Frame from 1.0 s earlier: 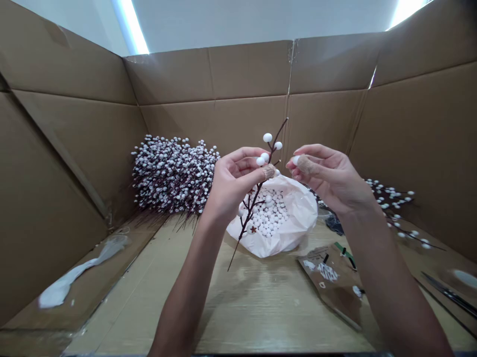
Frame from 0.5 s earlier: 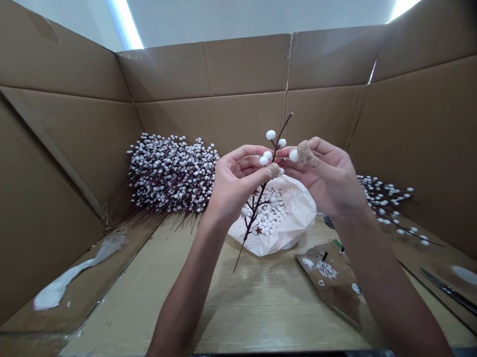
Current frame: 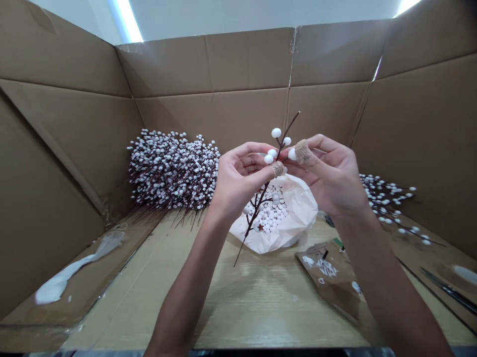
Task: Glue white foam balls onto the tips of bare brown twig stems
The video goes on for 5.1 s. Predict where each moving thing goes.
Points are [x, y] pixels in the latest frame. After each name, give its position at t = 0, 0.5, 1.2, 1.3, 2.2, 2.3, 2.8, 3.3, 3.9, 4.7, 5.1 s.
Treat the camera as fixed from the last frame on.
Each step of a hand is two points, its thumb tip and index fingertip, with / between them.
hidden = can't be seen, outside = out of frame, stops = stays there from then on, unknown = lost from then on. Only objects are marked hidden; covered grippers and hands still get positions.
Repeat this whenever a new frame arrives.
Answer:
brown twig stem with white balls: [266, 185] [265, 187] [266, 185] [266, 184] [262, 188] [267, 191] [255, 200] [253, 203] [249, 207] [234, 212] [232, 215]
white foam ball: [292, 154] [288, 158] [286, 161] [285, 162] [283, 160] [283, 160] [267, 174] [265, 178] [262, 174] [249, 178] [249, 181]
left hand: [285, 171]/[277, 157] [285, 170]/[276, 160] [287, 167]/[277, 157] [288, 167]/[277, 156] [285, 174]/[274, 153] [280, 178]/[273, 154] [269, 160]/[264, 145] [271, 159]/[263, 144] [260, 153]/[252, 136] [239, 153]/[230, 137] [241, 156]/[233, 137]
right hand: [296, 150]/[300, 157] [290, 154]/[289, 156] [287, 158]/[288, 157] [287, 158]/[286, 158] [287, 158]/[284, 158] [286, 157]/[283, 157] [268, 175]/[266, 171] [265, 177]/[263, 172] [262, 174]/[265, 170] [275, 217]/[269, 220] [266, 205]/[267, 208]

